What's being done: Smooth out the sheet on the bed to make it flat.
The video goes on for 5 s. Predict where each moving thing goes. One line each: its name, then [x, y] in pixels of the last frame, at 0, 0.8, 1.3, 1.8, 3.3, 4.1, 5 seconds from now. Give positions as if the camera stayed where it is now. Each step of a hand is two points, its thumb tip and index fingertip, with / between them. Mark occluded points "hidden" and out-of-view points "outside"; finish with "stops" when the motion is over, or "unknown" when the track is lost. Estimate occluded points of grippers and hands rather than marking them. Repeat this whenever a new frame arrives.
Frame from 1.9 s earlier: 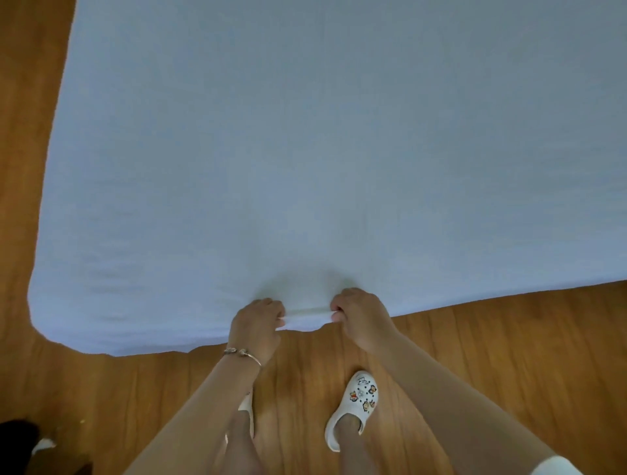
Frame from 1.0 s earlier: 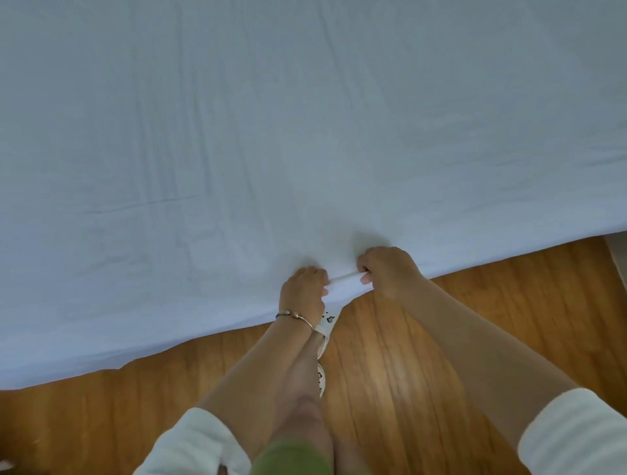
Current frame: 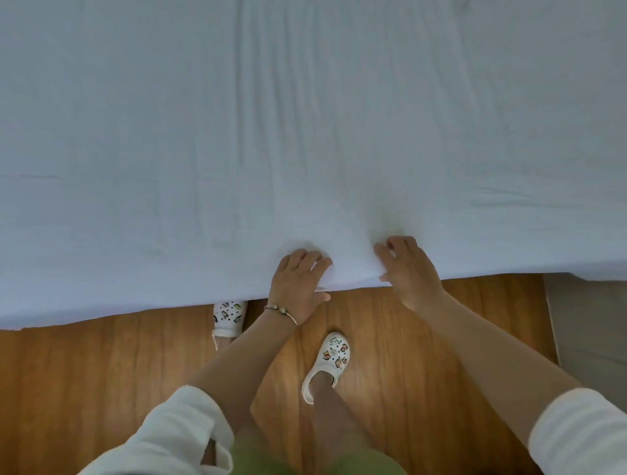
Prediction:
white bed sheet: [309, 147] [375, 125] [445, 67] [625, 54] outside outside outside
left hand: [326, 310]/[325, 272] [361, 274]/[365, 271] [457, 234]/[479, 220] [618, 224]/outside outside outside outside
right hand: [399, 294]/[386, 260] [399, 271]/[395, 264] [487, 238]/[494, 220] [618, 239]/[623, 223] outside outside outside

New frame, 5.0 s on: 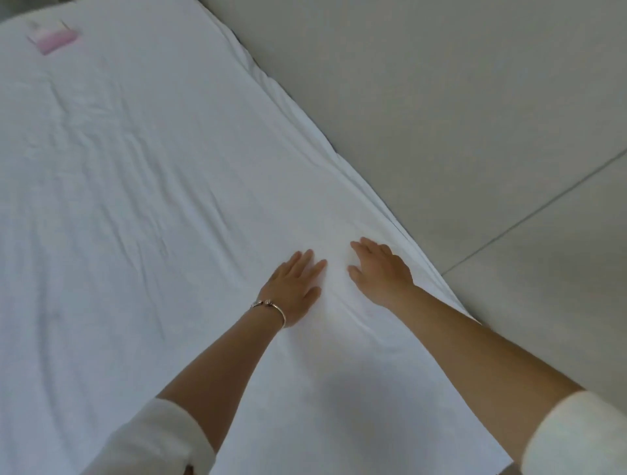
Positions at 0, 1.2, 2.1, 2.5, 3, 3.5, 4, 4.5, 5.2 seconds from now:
white bed sheet: [171, 220] [134, 178] [139, 358] [183, 379] [256, 282] [249, 253] [176, 302] [55, 391] outside
left hand: [317, 283]/[322, 255] [283, 198]/[283, 179] outside/[323, 439] [443, 433]/[426, 387] [461, 340]/[452, 326] [458, 343]/[458, 345] [380, 407]/[372, 369] outside unknown
right hand: [351, 264]/[354, 240] [324, 147]/[322, 148] [358, 470]/[349, 403] [466, 413]/[484, 369] [514, 376]/[513, 381] [507, 406]/[512, 403] [445, 417]/[442, 367] outside/[308, 458] unknown

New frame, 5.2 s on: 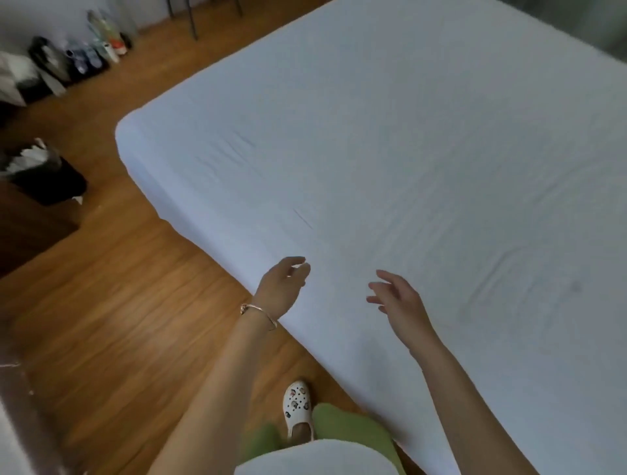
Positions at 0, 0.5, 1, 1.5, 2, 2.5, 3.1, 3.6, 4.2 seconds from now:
white bed sheet: [421, 186] [421, 186] [421, 186] [421, 186] [421, 186] [421, 186] [421, 186] outside outside
left hand: [309, 265]/[308, 260] [20, 80]/[38, 79] outside outside outside outside outside outside outside
right hand: [375, 284]/[372, 272] [192, 82]/[182, 78] outside outside outside outside outside outside outside

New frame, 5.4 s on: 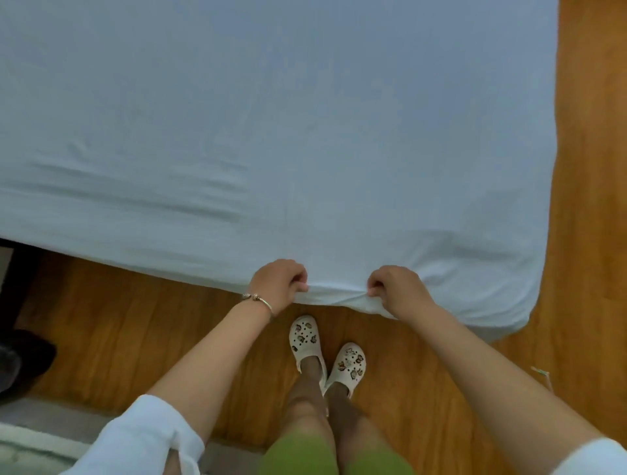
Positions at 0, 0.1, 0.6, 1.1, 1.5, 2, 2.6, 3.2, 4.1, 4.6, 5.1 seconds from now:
white bed sheet: [294, 142] [290, 142] [273, 124] [249, 131] [227, 106] [179, 105] [170, 97] [106, 96] [94, 99] [80, 73] [8, 38]
left hand: [307, 282]/[302, 283] [308, 293]/[305, 295] [221, 284]/[226, 250] [143, 241]/[145, 241] [133, 250]/[141, 253] outside outside/[2, 233] outside outside outside outside
right hand: [374, 288]/[370, 292] [379, 299]/[371, 304] [280, 298]/[286, 275] [231, 259]/[223, 259] [216, 266]/[209, 265] [94, 236]/[88, 232] [79, 246]/[71, 245] outside outside outside outside

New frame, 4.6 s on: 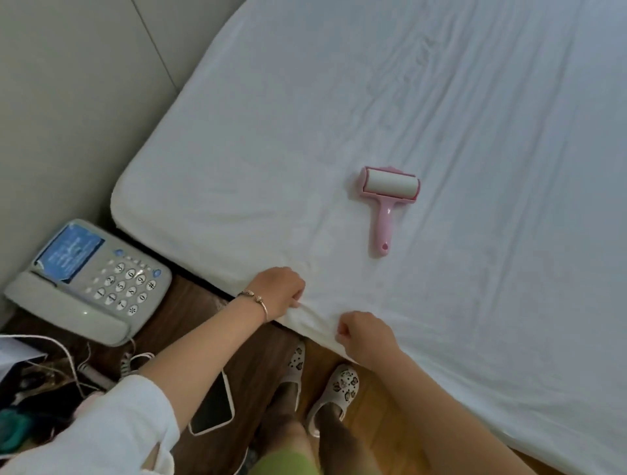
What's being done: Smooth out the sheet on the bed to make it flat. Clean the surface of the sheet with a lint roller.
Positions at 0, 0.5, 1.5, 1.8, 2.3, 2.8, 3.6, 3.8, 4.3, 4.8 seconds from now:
white bed sheet: [441, 201] [344, 120] [239, 157] [258, 144] [308, 99] [370, 126] [416, 162] stops
pink lint roller: [388, 198] [388, 198] [388, 198] [388, 198] [388, 198] [388, 198] [388, 198] [376, 189] [383, 198] [374, 169]
left hand: [300, 295]/[295, 294] [212, 210]/[190, 188] [113, 163]/[115, 170] [123, 173]/[122, 167] [181, 131]/[171, 123] [256, 196]/[251, 169] [302, 284]/[268, 242] [337, 273]/[299, 223] [341, 301]/[302, 233] [288, 208]/[279, 177]
right hand: [342, 333]/[341, 334] [244, 210]/[241, 198] [161, 103]/[161, 107] [168, 115]/[165, 115] [218, 134]/[205, 114] [281, 223]/[277, 199] [332, 244]/[331, 231] [371, 223]/[392, 226] [389, 227]/[389, 226] [370, 193]/[367, 191]

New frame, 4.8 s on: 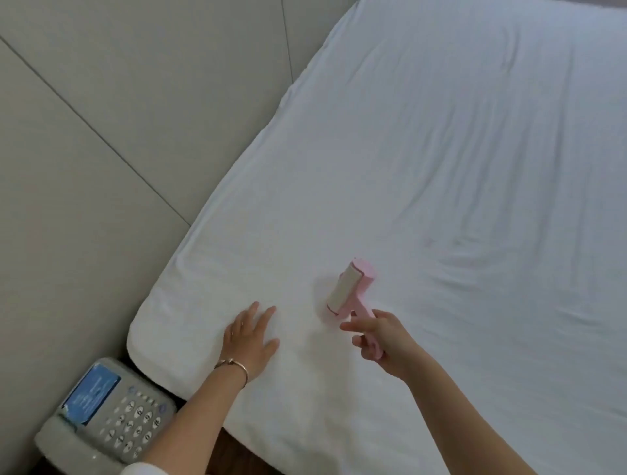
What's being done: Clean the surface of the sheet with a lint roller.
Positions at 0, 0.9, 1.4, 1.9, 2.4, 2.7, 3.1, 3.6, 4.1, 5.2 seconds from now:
pink lint roller: [355, 296] [308, 103] [306, 89] [305, 96] [287, 122] [266, 151] [227, 204] [178, 287] [141, 341] [351, 100]
left hand: [278, 336]/[270, 304] [296, 177]/[292, 161] [295, 178]/[290, 162] [295, 177]/[290, 160] [286, 171]/[276, 158] [248, 203]/[244, 189] [198, 282]/[194, 272] [161, 340]/[156, 319] [159, 360]/[155, 332] [301, 170]/[293, 154]
right hand: [348, 328]/[348, 322] [306, 117]/[310, 107] [298, 103]/[313, 86] [296, 106]/[316, 94] [280, 136]/[298, 122] [261, 167]/[279, 149] [225, 226]/[244, 200] [176, 314]/[200, 282] [149, 363]/[166, 336] [346, 110]/[358, 99]

